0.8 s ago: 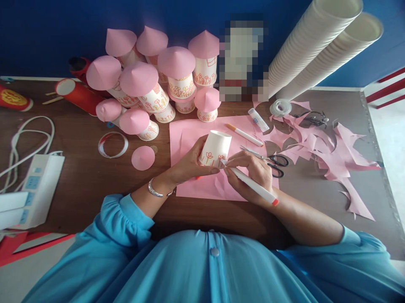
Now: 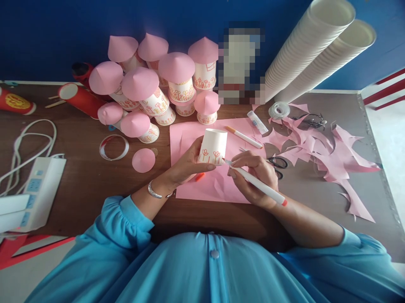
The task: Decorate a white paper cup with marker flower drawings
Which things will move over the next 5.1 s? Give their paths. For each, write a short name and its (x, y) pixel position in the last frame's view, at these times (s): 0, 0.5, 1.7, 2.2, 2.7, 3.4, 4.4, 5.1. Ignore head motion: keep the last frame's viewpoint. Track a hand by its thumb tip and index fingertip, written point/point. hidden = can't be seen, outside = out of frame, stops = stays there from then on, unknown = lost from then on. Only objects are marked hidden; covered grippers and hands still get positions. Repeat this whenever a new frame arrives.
white marker with red end: (258, 183) (250, 187) (254, 187) (251, 189) (254, 184) (252, 186) (253, 185) (248, 188)
left hand: (219, 167)/(215, 140) (220, 171)/(215, 139) (218, 167)/(216, 139) (218, 171)/(219, 144) (217, 164)/(217, 145) (219, 165)/(219, 150) stops
right hand: (230, 170)/(233, 171) (226, 169)/(226, 171) (229, 170)/(232, 171) (223, 178)/(225, 175) (228, 171)/(230, 170) (226, 170)/(227, 171) (227, 169)/(227, 170) (223, 170)/(223, 171)

